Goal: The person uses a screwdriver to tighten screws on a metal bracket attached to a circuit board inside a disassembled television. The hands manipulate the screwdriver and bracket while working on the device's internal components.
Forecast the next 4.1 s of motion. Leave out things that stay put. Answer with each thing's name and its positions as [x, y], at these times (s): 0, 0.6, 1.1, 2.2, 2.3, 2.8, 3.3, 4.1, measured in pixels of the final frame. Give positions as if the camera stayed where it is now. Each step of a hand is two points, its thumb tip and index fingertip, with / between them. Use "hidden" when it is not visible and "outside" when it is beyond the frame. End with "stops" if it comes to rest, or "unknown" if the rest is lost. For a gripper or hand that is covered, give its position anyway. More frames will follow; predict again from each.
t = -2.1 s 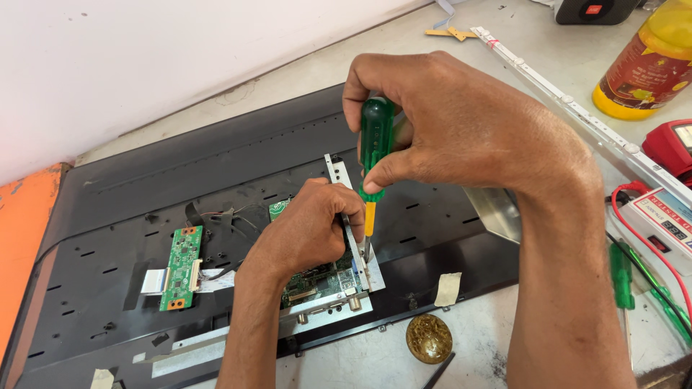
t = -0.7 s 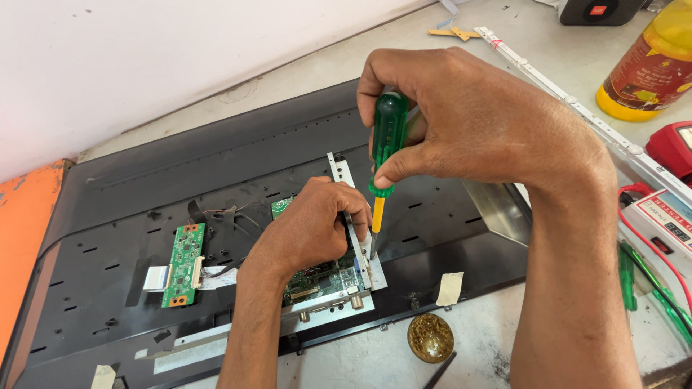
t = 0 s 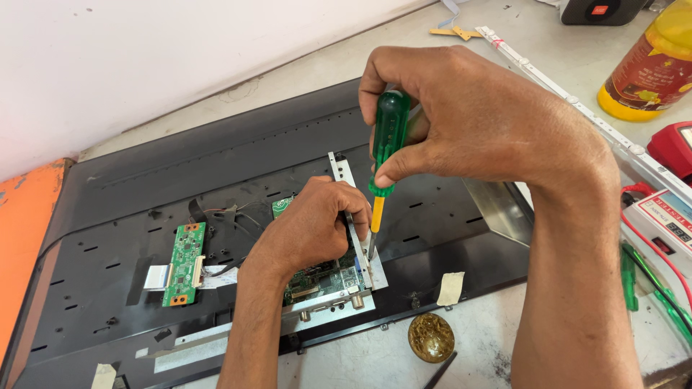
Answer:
green-handled screwdriver with yellow sleeve: [386, 168] [387, 165] [385, 167] [377, 175] [375, 174] [404, 182] [400, 194] [394, 206]
left hand: [338, 232]/[358, 237] [339, 232]/[358, 237] [338, 233]/[359, 237] [337, 233]/[359, 238] [336, 234]/[361, 238] [376, 254]/[379, 239] [383, 262]/[381, 254] [375, 264]/[376, 248]
right hand: [381, 185]/[383, 117] [384, 183]/[385, 117] [382, 181]/[384, 119] [371, 186]/[368, 124] [367, 191]/[359, 122] [400, 198]/[399, 86] [388, 205]/[395, 107] [367, 217]/[385, 127]

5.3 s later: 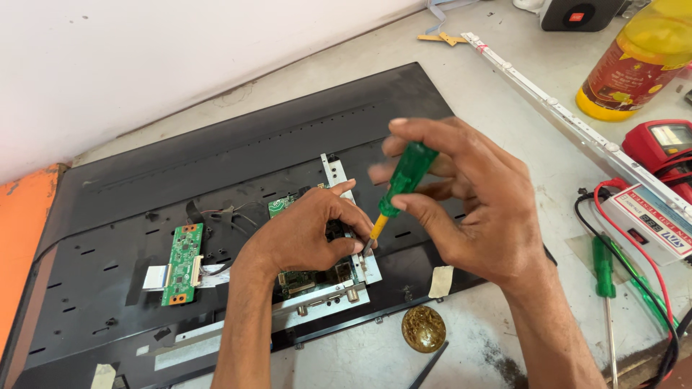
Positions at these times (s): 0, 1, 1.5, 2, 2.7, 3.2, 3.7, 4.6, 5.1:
green-handled screwdriver with yellow sleeve: [397, 194] [412, 209] [409, 206] [401, 211] [402, 205] [403, 200] [396, 206] stops
left hand: [354, 250]/[368, 250] [356, 239]/[374, 237] [356, 237]/[373, 239] [351, 234]/[370, 239] [350, 232]/[368, 235] [351, 231]/[368, 237] [348, 232]/[366, 234] [347, 215]/[361, 193] [357, 214]/[340, 147]
right hand: [385, 204]/[398, 124] [398, 217]/[418, 141] [400, 221]/[418, 142] [394, 216]/[406, 148] [391, 208]/[407, 143] [397, 208]/[409, 148] [394, 203]/[406, 143] [393, 206]/[407, 148] [400, 204]/[412, 146]

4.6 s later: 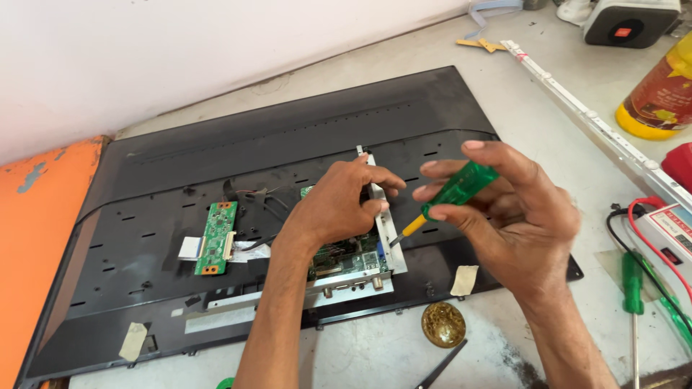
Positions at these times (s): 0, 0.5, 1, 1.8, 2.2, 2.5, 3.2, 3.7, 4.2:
left hand: [387, 207]/[402, 187] [395, 208]/[384, 140] [399, 202]/[375, 134] [397, 202]/[374, 133] [389, 186]/[363, 127] [384, 181]/[362, 129] [379, 179]/[362, 130] [375, 180]/[361, 132] [370, 179]/[363, 132]

